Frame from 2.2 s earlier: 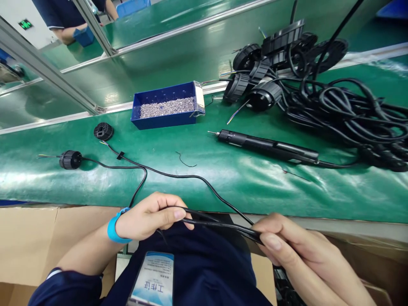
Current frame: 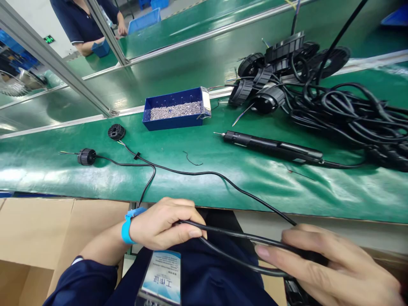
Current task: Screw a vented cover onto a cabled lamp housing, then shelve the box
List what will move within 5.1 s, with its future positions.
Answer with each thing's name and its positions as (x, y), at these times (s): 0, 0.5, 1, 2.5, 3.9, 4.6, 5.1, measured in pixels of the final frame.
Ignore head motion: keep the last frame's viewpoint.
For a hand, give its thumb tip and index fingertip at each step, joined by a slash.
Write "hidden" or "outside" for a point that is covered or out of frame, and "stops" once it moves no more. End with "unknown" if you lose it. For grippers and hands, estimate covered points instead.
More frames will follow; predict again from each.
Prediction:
black cable with round lamp housing: (214, 231) (214, 233) (214, 225) (222, 234) (216, 230) (215, 225) (216, 216)
left hand: (200, 233)/(205, 240) (203, 237)/(208, 243) (206, 229)/(209, 236) (216, 241)/(215, 237) (202, 231)/(205, 234) (198, 223)/(204, 231) (196, 208)/(198, 223)
right hand: (286, 248)/(259, 253) (283, 248)/(258, 250) (281, 239)/(256, 242) (277, 233)/(262, 236) (279, 246)/(261, 251) (274, 245)/(296, 257) (271, 234)/(282, 236)

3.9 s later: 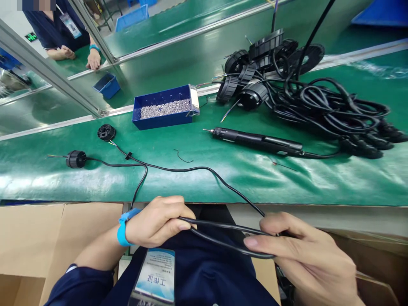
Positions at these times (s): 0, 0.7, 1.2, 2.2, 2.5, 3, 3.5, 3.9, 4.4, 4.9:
black cable with round lamp housing: (204, 224) (203, 220) (205, 210) (205, 201) (203, 202) (200, 203) (200, 198) (203, 195) (221, 210) (214, 210)
left hand: (190, 226)/(194, 229) (186, 219)/(193, 226) (185, 205)/(188, 219) (181, 196)/(175, 210) (179, 199)/(176, 213) (169, 194)/(165, 208) (168, 192)/(162, 205) (166, 185)/(178, 173) (213, 205)/(216, 213) (206, 204)/(206, 213)
right hand: (263, 234)/(245, 240) (258, 234)/(276, 243) (255, 224)/(265, 225) (253, 221)/(265, 219) (254, 218)/(268, 215) (242, 222)/(259, 217) (243, 221)/(264, 214) (242, 215)/(261, 209) (234, 215)/(253, 214) (239, 221)/(266, 227)

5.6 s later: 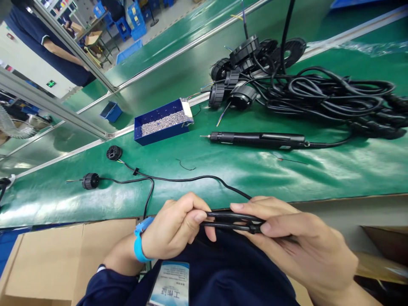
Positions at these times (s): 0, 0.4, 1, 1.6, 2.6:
left hand: (202, 213)/(208, 220) (207, 210)/(212, 219) stops
right hand: (242, 225)/(265, 234) (243, 225)/(269, 229) (244, 224)/(274, 230) (247, 219)/(270, 237) (249, 221)/(277, 230)

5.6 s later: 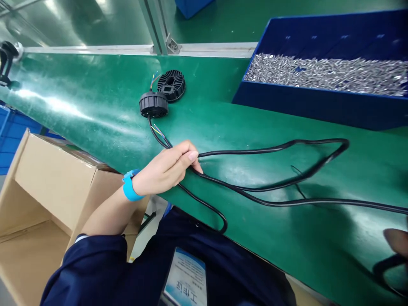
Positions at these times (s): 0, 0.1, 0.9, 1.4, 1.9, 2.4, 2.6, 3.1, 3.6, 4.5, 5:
black cable with round lamp housing: (233, 186) (228, 184) (220, 188) (240, 192) (353, 264) (346, 269) (339, 267) (323, 269) (336, 278) (329, 280) (326, 273)
left hand: (197, 153)/(195, 167) (197, 150)/(194, 165) (212, 139)/(210, 154) (217, 155)/(210, 166) (366, 266)/(305, 260) unknown

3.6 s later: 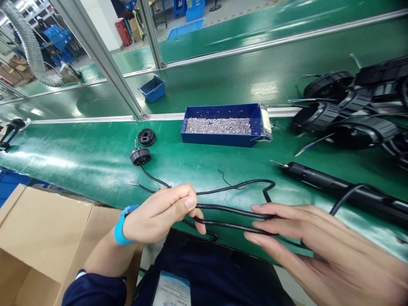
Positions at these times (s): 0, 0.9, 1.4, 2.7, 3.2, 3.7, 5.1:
black cable with round lamp housing: (217, 209) (215, 211) (213, 208) (209, 209) (211, 209) (211, 213) (209, 206)
left hand: (195, 197)/(189, 217) (192, 198)/(187, 217) (193, 196)/(187, 215) (187, 196)/(183, 216) (186, 197)/(180, 213) (185, 198)/(179, 216) (180, 189)/(170, 205)
right hand: (256, 228)/(259, 229) (254, 230)/(258, 233) (251, 230)/(255, 229) (246, 231)/(258, 229) (257, 230)/(254, 228) (261, 236)/(261, 239) (259, 227)/(263, 231)

